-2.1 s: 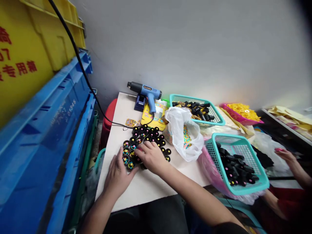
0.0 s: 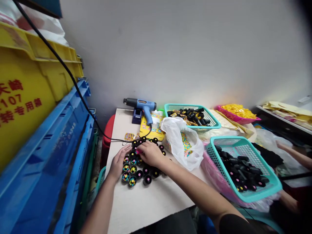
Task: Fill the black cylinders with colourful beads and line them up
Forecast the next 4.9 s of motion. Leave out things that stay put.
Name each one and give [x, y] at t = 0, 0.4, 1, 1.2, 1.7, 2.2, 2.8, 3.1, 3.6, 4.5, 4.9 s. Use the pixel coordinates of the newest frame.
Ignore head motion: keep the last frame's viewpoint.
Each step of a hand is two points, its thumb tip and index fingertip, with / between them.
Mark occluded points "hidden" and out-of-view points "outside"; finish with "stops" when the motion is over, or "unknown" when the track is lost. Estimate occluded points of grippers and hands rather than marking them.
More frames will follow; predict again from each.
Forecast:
small pink bead scoop: [138, 151] [138, 149] [162, 142] [170, 140] [187, 135] [143, 147] [141, 143] [188, 133] [172, 136] [142, 141] [138, 141]
right hand: [140, 154]/[138, 152] [142, 150]/[139, 148] [184, 139]/[184, 137] [180, 138]/[180, 137] [185, 137]/[184, 136] [144, 148]/[142, 147] [146, 145]/[142, 142] [187, 135]/[187, 133] [180, 137]/[180, 136] [144, 143]/[142, 141] [140, 143]/[137, 141]

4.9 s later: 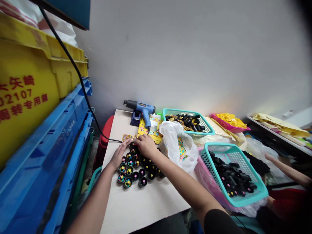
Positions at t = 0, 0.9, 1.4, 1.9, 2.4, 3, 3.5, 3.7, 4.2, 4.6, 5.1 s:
small pink bead scoop: [136, 142] [168, 141] [184, 140] [146, 143] [141, 143] [165, 140] [181, 139] [184, 139] [150, 144] [148, 143] [181, 134]
left hand: [125, 144]/[131, 138] [129, 138]/[136, 139] [130, 139]/[137, 139] [130, 139]/[137, 139] [130, 140]/[137, 139] [124, 138]/[133, 138] stops

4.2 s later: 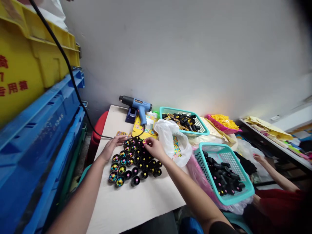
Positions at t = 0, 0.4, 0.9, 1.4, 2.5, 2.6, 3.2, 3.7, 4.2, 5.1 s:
small pink bead scoop: [144, 142] [142, 141] [177, 133] [165, 134] [143, 136] [142, 136] [147, 134] [165, 137] [177, 140] [148, 141]
right hand: [144, 145]/[144, 143] [144, 144]/[142, 143] [174, 136]/[174, 134] [171, 137]/[172, 135] [142, 137]/[141, 136] [143, 137]/[140, 137] [151, 137]/[146, 134] [173, 143]/[174, 142] [176, 141]/[177, 140] [150, 144]/[148, 141]

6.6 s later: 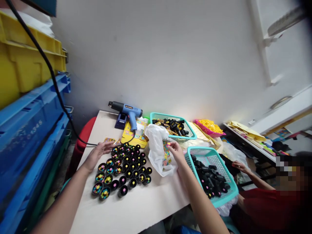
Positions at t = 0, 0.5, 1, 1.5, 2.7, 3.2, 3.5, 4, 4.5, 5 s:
small pink bead scoop: [169, 144] [143, 146] [142, 146] [171, 145] [146, 153] [143, 152] [145, 149] [157, 147] [168, 144] [147, 153]
right hand: [168, 145]/[169, 145] [143, 148]/[143, 146] [144, 148]/[141, 146] [170, 146]/[170, 145] [145, 153]/[146, 153] [144, 155]/[141, 153] [146, 151]/[144, 149] [162, 147]/[163, 145] [166, 145]/[168, 145] [146, 155]/[146, 154]

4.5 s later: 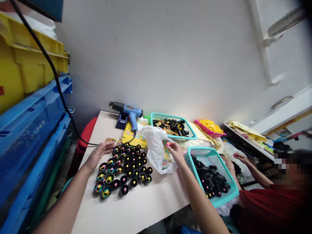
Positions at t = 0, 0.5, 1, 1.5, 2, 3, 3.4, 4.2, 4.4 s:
small pink bead scoop: [168, 144] [147, 153] [147, 153] [158, 149] [166, 146] [145, 158] [165, 144] [166, 144] [167, 149]
right hand: [167, 145]/[168, 145] [146, 155]/[147, 154] [148, 156]/[146, 154] [164, 149]/[165, 147] [164, 146]/[164, 146] [145, 160]/[143, 158] [162, 146]/[161, 143] [165, 145]/[166, 145] [165, 151]/[166, 150]

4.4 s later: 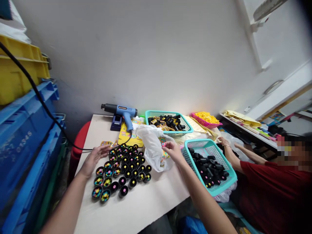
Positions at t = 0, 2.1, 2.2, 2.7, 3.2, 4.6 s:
small pink bead scoop: [164, 146] hidden [158, 151] [143, 164] [168, 145] [136, 160]

